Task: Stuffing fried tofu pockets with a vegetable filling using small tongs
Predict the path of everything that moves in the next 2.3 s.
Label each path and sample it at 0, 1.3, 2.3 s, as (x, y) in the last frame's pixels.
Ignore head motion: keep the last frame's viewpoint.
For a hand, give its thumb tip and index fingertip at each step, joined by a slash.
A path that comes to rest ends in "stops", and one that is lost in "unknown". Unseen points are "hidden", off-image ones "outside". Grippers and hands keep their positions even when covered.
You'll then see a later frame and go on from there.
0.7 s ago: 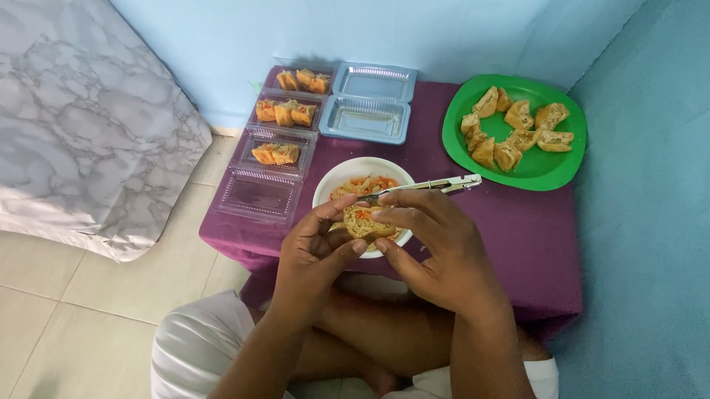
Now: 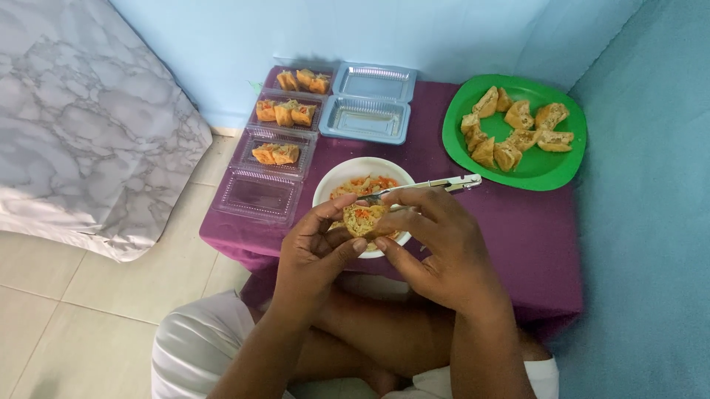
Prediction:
stuffed fried tofu pocket: (365, 221) (371, 226) (354, 243)
left hand: (368, 244)/(351, 192) (366, 254)/(357, 202) (347, 275)/(339, 218)
right hand: (381, 236)/(371, 226) (373, 251)/(366, 213) (368, 271)/(378, 220)

